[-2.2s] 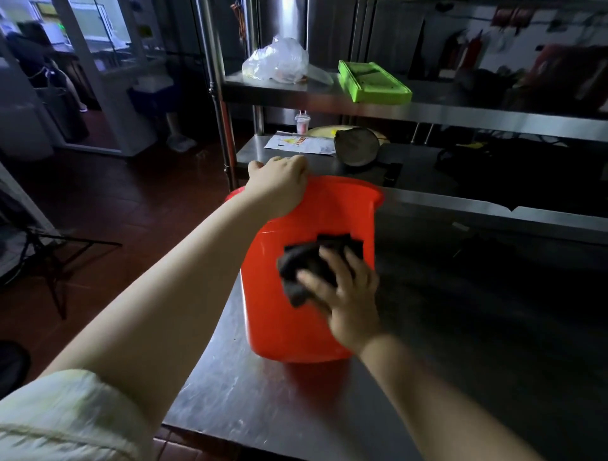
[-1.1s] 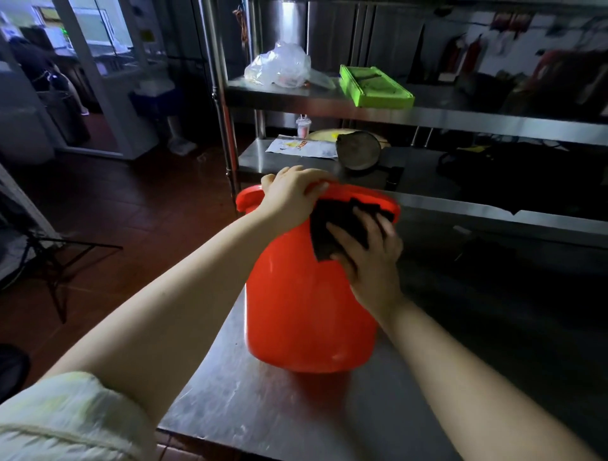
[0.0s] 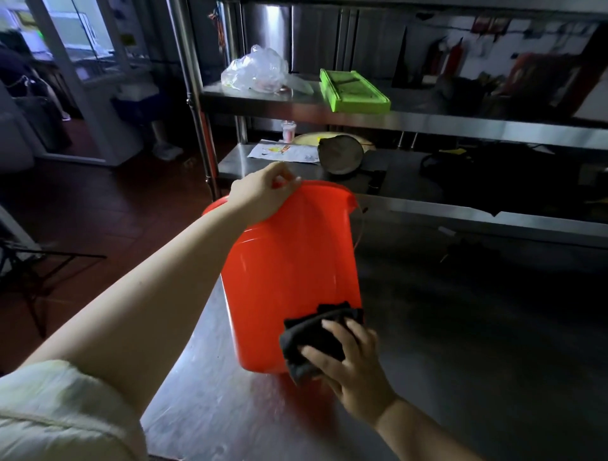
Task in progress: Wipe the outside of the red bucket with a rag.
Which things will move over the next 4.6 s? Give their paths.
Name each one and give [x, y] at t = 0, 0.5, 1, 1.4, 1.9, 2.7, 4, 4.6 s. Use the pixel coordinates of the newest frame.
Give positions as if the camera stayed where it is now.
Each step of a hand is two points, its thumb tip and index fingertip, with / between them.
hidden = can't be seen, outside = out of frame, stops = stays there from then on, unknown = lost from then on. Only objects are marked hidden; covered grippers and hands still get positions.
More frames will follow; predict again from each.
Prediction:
red plastic bucket: [290, 276] [286, 277] [283, 288] [286, 288] [294, 280] [271, 275] [272, 275] [264, 270]
dark rag: [316, 337] [318, 292] [319, 226] [319, 302] [313, 331] [290, 285] [320, 253] [300, 275]
left hand: [298, 177]/[289, 182] [286, 179]/[293, 182] [299, 185]/[279, 190] [311, 191]/[305, 186] [311, 180]/[298, 182] [306, 183]/[301, 181] [305, 174]/[311, 143] [283, 173]/[276, 181]
right hand: [315, 362]/[301, 343] [310, 312]/[305, 287] [309, 246]/[308, 221] [321, 319]/[306, 297] [317, 347]/[301, 330] [289, 305]/[276, 280] [307, 268]/[317, 240] [292, 291]/[292, 263]

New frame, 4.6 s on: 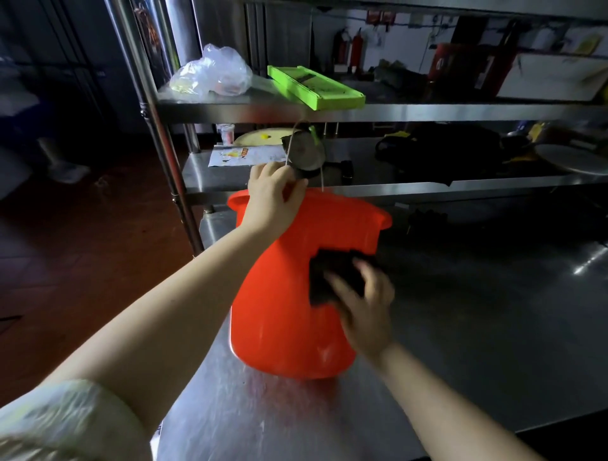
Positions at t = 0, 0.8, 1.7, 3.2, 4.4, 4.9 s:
red plastic bucket: [300, 280] [278, 285] [318, 303] [324, 279] [302, 282] [327, 298]
dark rag: [337, 276] [296, 240] [364, 265] [400, 241] [376, 233] [406, 375]
left hand: [301, 179]/[291, 189] [266, 182]/[254, 190] [296, 186]/[280, 216] [305, 201]/[299, 201] [293, 176]/[282, 194] [346, 232]/[333, 224]
right hand: [332, 293]/[328, 266] [312, 245]/[313, 221] [355, 268]/[351, 245] [340, 257]/[337, 229] [322, 246]/[318, 224] [401, 386]/[384, 361]

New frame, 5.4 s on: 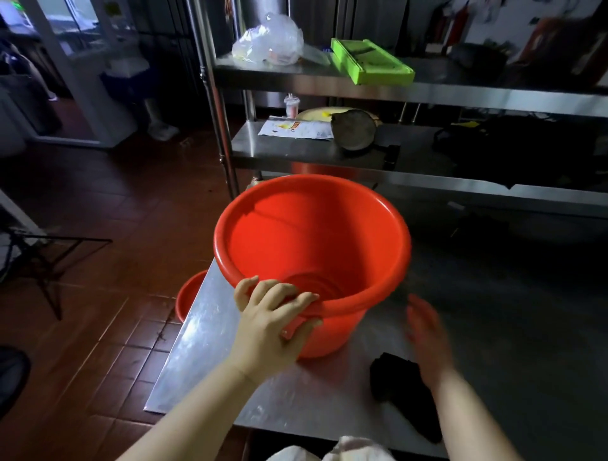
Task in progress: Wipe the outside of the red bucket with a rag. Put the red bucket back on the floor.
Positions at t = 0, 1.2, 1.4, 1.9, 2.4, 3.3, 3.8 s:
red plastic bucket: [312, 259] outside outside [12, 338] [73, 352] [82, 326] [82, 326]
red plastic bucket: [191, 296] [191, 296] [191, 296] [191, 296] [191, 296] [191, 296] [210, 291]
left hand: [317, 316]/[315, 298] outside outside outside [13, 379]/[13, 377] [112, 307]/[124, 303] [182, 289]/[184, 282]
right hand: [406, 310]/[408, 296] [65, 273]/[72, 221] [6, 302]/[22, 251] [53, 326]/[78, 297] [110, 347]/[119, 335] [135, 314]/[139, 307] [218, 313]/[229, 318]

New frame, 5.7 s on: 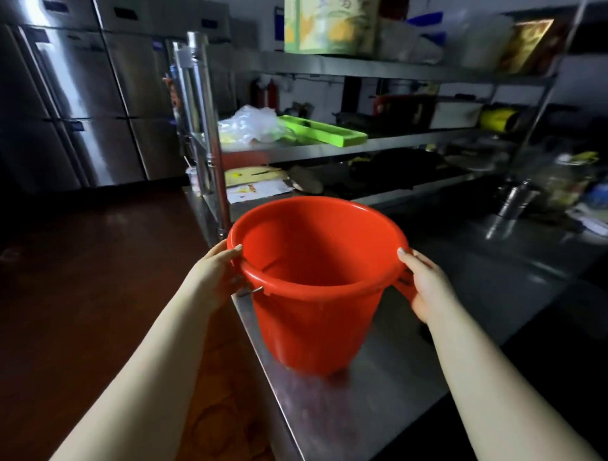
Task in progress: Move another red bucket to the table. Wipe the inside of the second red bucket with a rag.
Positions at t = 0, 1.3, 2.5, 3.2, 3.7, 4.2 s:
dark rag: hidden [440, 331] [395, 265] [379, 297] [355, 302] [315, 288]
red plastic bucket: [317, 278] [377, 266] [361, 263] [364, 260] [355, 254] [356, 251]
left hand: [244, 250]/[249, 242] [402, 271]/[399, 262] [348, 203]/[340, 193] [350, 202]/[354, 186] [338, 194]/[339, 179] [334, 192]/[338, 176]
right hand: [396, 250]/[392, 245] [441, 338]/[434, 319] [398, 279]/[398, 264] [374, 299]/[362, 287] [348, 295]/[339, 292] [305, 272]/[300, 269]

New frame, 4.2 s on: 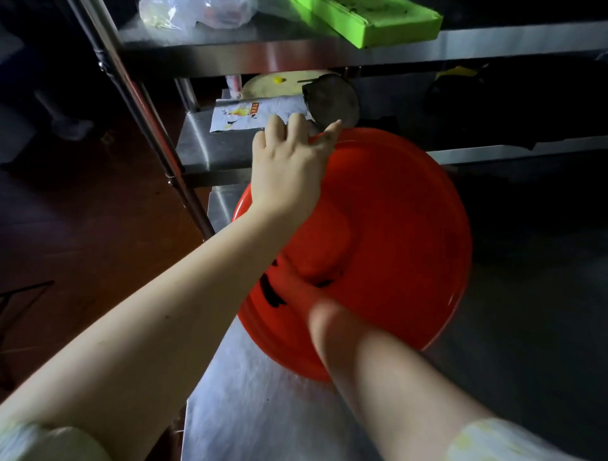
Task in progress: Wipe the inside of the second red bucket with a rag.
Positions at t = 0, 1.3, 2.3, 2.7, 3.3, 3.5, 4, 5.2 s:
dark rag: [274, 289] [376, 306] [390, 319] [300, 393] [296, 342] [300, 333] [263, 311] [363, 337]
red plastic bucket: [350, 255] [361, 259] [383, 267] [339, 330] [356, 312] [350, 299] [334, 290] [342, 299]
left hand: [313, 152]/[327, 119] [349, 141]/[363, 113] [303, 188]/[299, 165] [325, 208]/[325, 176] [367, 190]/[359, 167] [350, 174]/[341, 152] [325, 166]/[315, 146] [351, 172]/[341, 153]
right hand: [261, 265]/[267, 254] [361, 315]/[355, 296] [380, 319]/[372, 307] [291, 401]/[281, 362] [274, 329]/[279, 323] [295, 333]/[285, 309] [259, 300]/[257, 283] [354, 350]/[337, 323]

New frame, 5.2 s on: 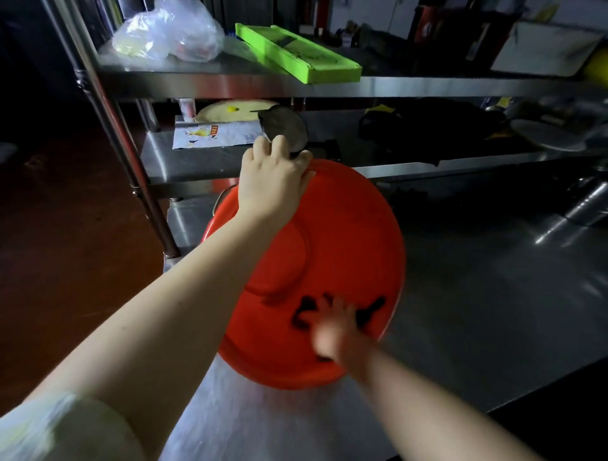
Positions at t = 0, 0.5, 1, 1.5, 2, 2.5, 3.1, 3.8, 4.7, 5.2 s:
dark rag: [323, 316] [359, 288] [356, 305] [307, 378] [255, 345] [327, 283] [366, 255] [372, 283] [297, 389] [359, 272]
red plastic bucket: [304, 274] [307, 277] [325, 285] [307, 315] [313, 301] [307, 290] [320, 294] [304, 291] [317, 316] [325, 307]
left hand: [306, 171]/[297, 158] [321, 175]/[319, 158] [256, 227]/[244, 204] [301, 209]/[300, 184] [327, 194]/[315, 172] [314, 186]/[300, 167] [344, 191]/[330, 180] [319, 183]/[303, 169] [278, 206]/[265, 189] [310, 200]/[299, 179]
right hand: [316, 326]/[300, 308] [345, 302]/[338, 294] [348, 309]/[337, 299] [315, 388]/[286, 362] [251, 344]/[241, 322] [303, 299]/[303, 287] [370, 277]/[352, 265] [376, 302]/[354, 290] [276, 385]/[265, 369] [351, 296]/[341, 276]

